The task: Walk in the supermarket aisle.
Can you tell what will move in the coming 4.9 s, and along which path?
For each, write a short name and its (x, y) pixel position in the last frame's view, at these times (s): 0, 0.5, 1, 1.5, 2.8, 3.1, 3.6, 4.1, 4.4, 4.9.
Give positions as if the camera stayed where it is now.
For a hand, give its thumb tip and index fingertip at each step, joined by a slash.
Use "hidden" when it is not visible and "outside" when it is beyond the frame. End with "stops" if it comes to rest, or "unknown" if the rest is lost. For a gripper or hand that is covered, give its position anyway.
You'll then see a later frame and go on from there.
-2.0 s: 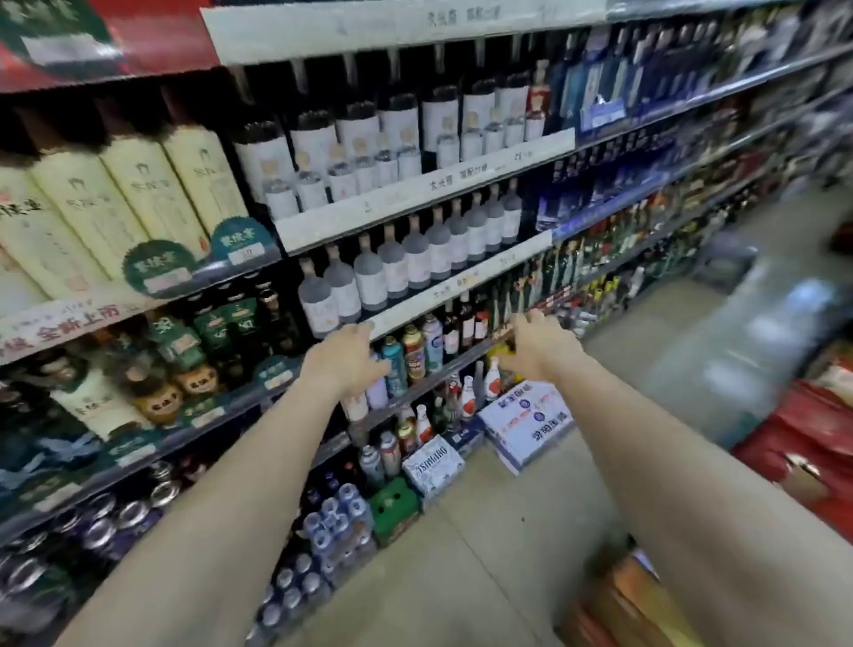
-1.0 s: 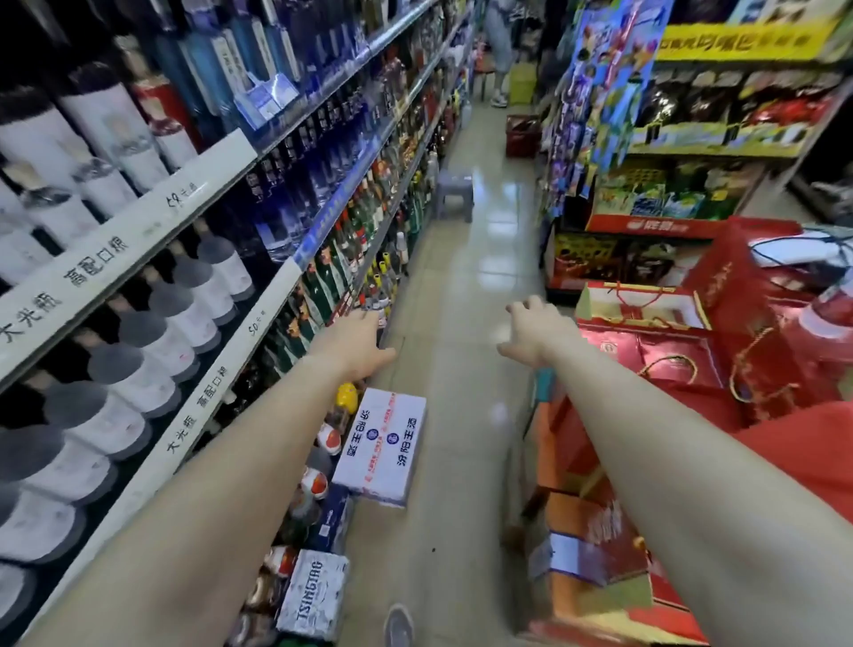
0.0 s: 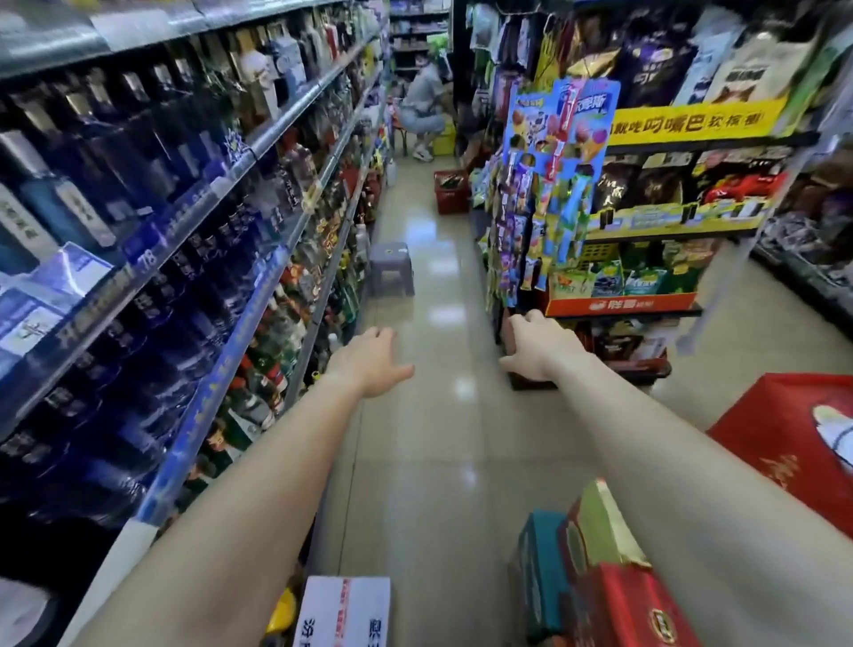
left hand: (413, 365)/(391, 329) (389, 257)/(376, 238) (386, 200)/(379, 190) (393, 162)/(386, 156) (425, 111)/(421, 108) (428, 103)/(424, 100) (449, 97)/(448, 97) (469, 99)/(474, 98) (473, 102)/(483, 102) (476, 111)/(490, 113)
right hand: (499, 362)/(515, 330) (442, 253)/(451, 230) (425, 199)/(433, 187) (424, 160)/(432, 152) (447, 110)/(452, 109) (449, 106)/(456, 106) (466, 103)/(472, 104) (477, 104)/(486, 106) (480, 105)/(491, 108) (479, 116)/(491, 117)

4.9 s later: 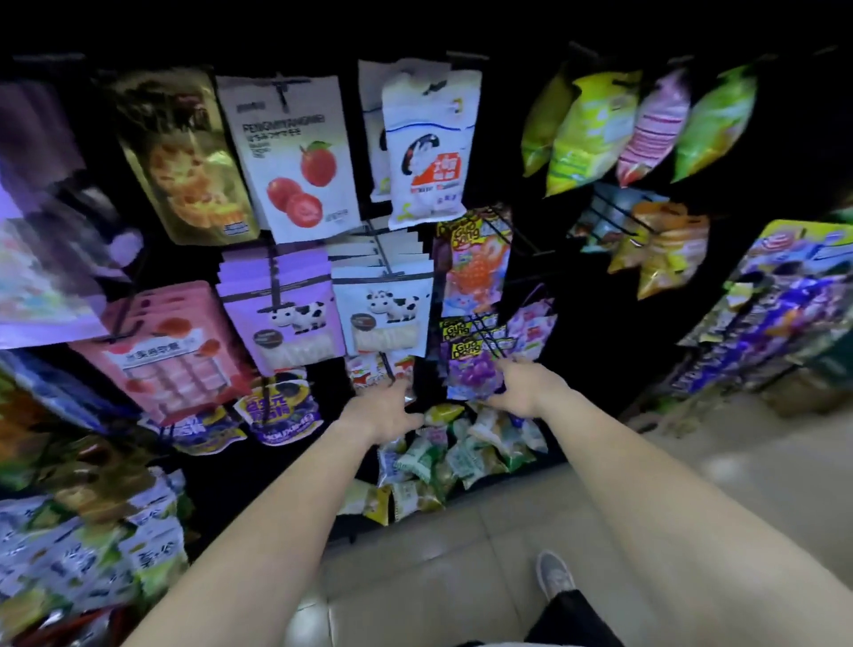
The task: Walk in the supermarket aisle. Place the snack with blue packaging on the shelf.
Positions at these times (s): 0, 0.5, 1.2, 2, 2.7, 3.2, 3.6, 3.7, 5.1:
left hand: (426, 416)/(407, 379) (523, 413)/(499, 390) (486, 477)/(473, 456) (512, 460)/(502, 437) (514, 436)/(509, 417) (526, 439)/(519, 409) (534, 429)/(521, 413) (532, 426)/(520, 414) (533, 426)/(526, 407)
right hand: (484, 398)/(499, 362) (557, 407)/(558, 383) (513, 471)/(514, 451) (548, 459)/(552, 442) (533, 440)/(537, 425) (543, 444)/(540, 428) (538, 441)/(543, 419) (541, 436)/(552, 413) (548, 418)/(553, 407)

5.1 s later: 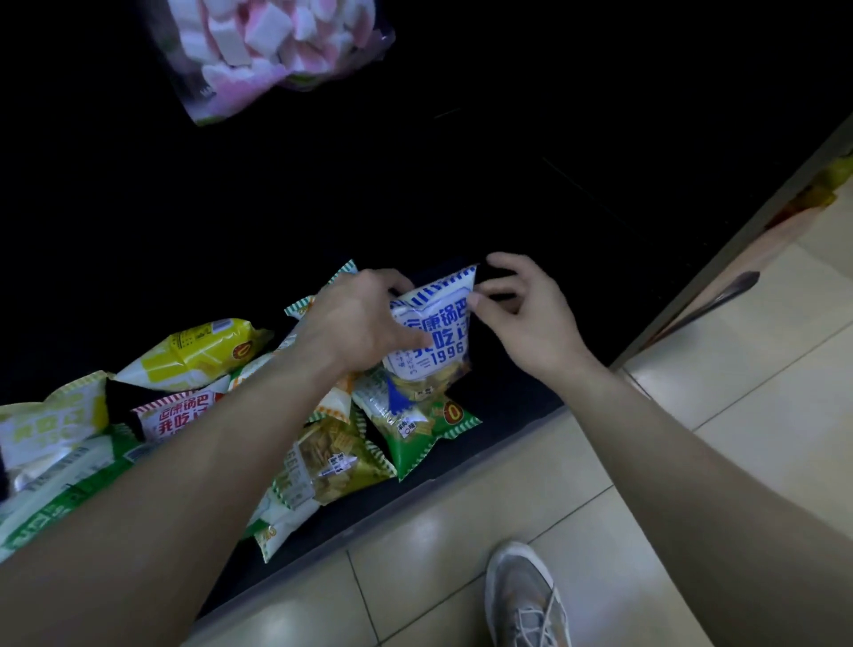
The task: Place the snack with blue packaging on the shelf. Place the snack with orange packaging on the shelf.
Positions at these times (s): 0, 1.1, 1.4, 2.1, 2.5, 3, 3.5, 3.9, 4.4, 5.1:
blue and white snack bag: (429, 340) (450, 235) (453, 234) (441, 223) stops
orange and white snack bag: (327, 390) (327, 390) (327, 390) (327, 390) (281, 367) (292, 330) (308, 354) (388, 304) (466, 270) (466, 259)
left hand: (429, 334)/(402, 279) (443, 227)/(433, 200) (446, 226)/(433, 199) (282, 381)/(251, 336) (288, 398)/(260, 345) (256, 373)/(199, 309) (306, 361)/(271, 294) (386, 301)/(338, 254) (465, 269)/(431, 239) (423, 302)/(379, 245)
right hand: (473, 296)/(489, 261) (483, 353)/(487, 325) (480, 364)/(482, 342) (373, 397)/(379, 351) (334, 414)/(317, 350) (353, 302)/(353, 278) (372, 294)/(368, 258) (509, 336)/(503, 314) (499, 353)/(494, 336) (484, 365)/(483, 342)

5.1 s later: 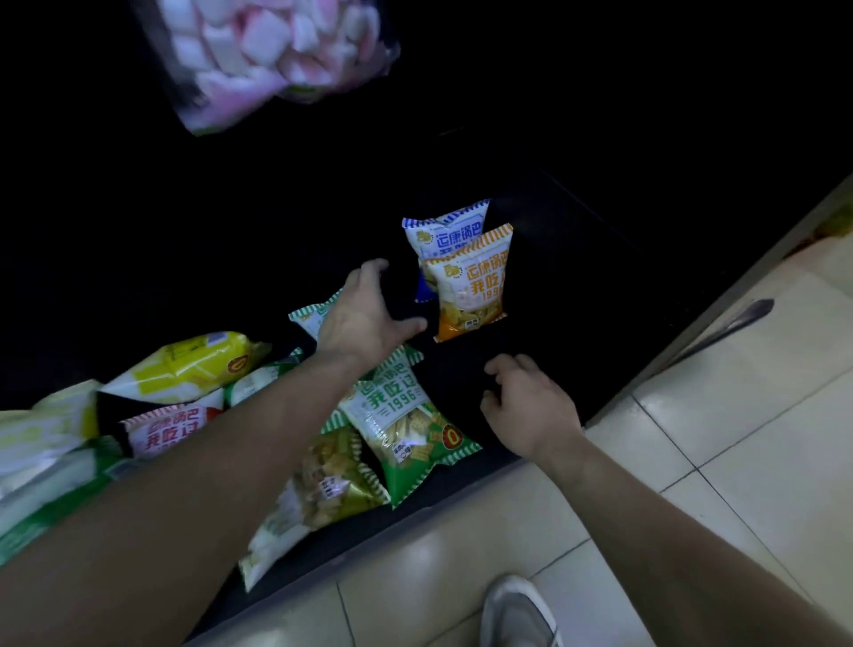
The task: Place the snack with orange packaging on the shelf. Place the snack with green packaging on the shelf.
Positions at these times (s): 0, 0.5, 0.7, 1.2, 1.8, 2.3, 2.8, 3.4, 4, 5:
green and white snack bag: (404, 424) (390, 425) (390, 422) (406, 410) (422, 426) (483, 346) (511, 329) (505, 314) stops
green and white snack bag: (317, 317) (317, 317) (317, 317) (317, 317) (317, 317) (317, 317) (317, 317) (317, 317) (338, 336) (349, 329)
left hand: (424, 320)/(381, 261) (300, 433)/(271, 381) (305, 418)/(281, 372) (308, 420)/(286, 372) (414, 443)/(399, 364) (487, 356)/(457, 294) (508, 331)/(492, 282) (323, 408)/(298, 332) (259, 403)/(231, 351) (286, 386)/(256, 341)
right hand: (485, 389)/(486, 364) (407, 434)/(442, 396) (390, 432)/(433, 389) (403, 455)/(433, 401) (431, 481)/(443, 380) (550, 413)/(570, 385) (526, 449)/(538, 425) (461, 424)/(479, 392) (354, 352)/(386, 323) (355, 370)/(383, 313)

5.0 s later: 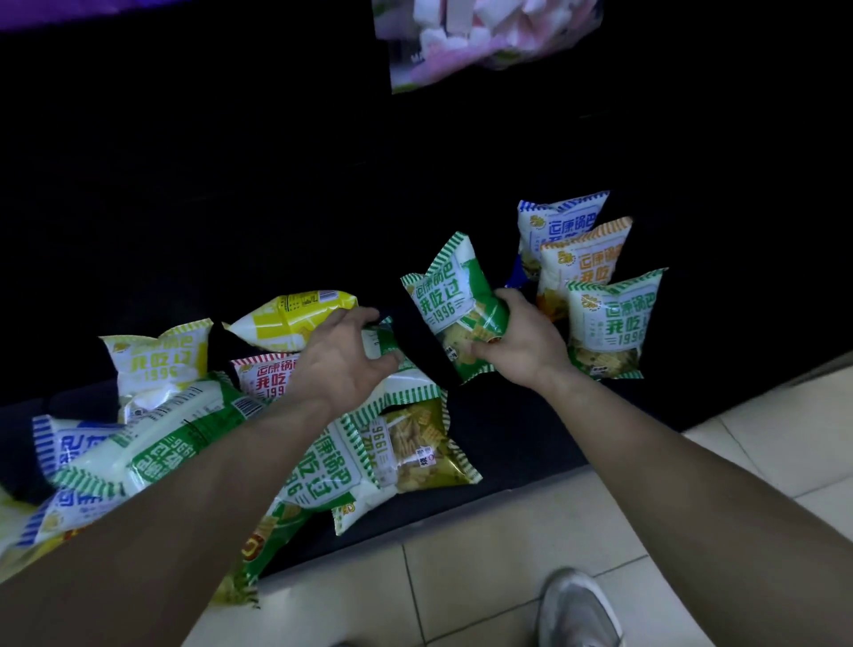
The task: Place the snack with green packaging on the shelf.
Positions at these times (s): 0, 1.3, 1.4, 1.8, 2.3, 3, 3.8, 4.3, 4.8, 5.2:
green and white snack bag: (456, 304) (616, 384) (634, 383) (648, 381) stops
green and white snack bag: (317, 483) (317, 483) (317, 483) (317, 483) (317, 483) (317, 483) (277, 479) (272, 466) (280, 413) (412, 456)
left hand: (399, 349)/(372, 303) (625, 403)/(605, 328) (643, 400)/(622, 330) (659, 390)/(647, 326) (658, 400)/(633, 320) (422, 433)/(380, 323) (222, 487)/(195, 398) (205, 484)/(180, 405) (215, 475)/(192, 391) (378, 439)/(336, 313)
right hand: (462, 345)/(492, 293) (697, 521)/(700, 460) (695, 520)/(700, 466) (685, 511)/(693, 465) (680, 506)/(686, 454) (588, 428)/(604, 356) (275, 479)/(356, 418) (277, 471)/(326, 389) (301, 438)/(310, 334) (432, 461)/(409, 325)

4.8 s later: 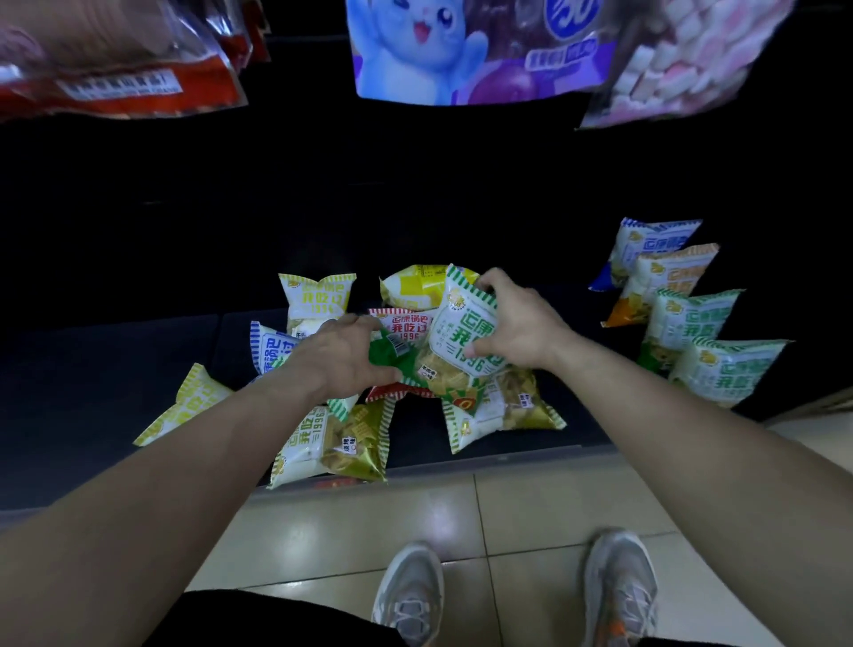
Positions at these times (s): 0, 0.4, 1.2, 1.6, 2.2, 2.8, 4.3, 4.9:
green and white snack bag: (460, 336) (572, 363) (645, 382) (601, 294) (577, 266) (570, 252) stops
green and white snack bag: (495, 335) (495, 335) (495, 335) (495, 335) (495, 335) (495, 335) (487, 317) (515, 292)
left hand: (400, 374)/(378, 317) (551, 352)/(521, 273) (628, 381)/(621, 329) (587, 292)/(568, 250) (564, 261)/(554, 233) (538, 278)/(528, 234) (431, 323)/(413, 289) (466, 302)/(438, 259)
right hand: (462, 359)/(475, 289) (572, 380)/(566, 289) (658, 389)/(675, 320) (686, 351)/(698, 312) (612, 344)/(618, 315) (596, 347)/(603, 321) (519, 296)/(525, 290) (531, 289)/(543, 261)

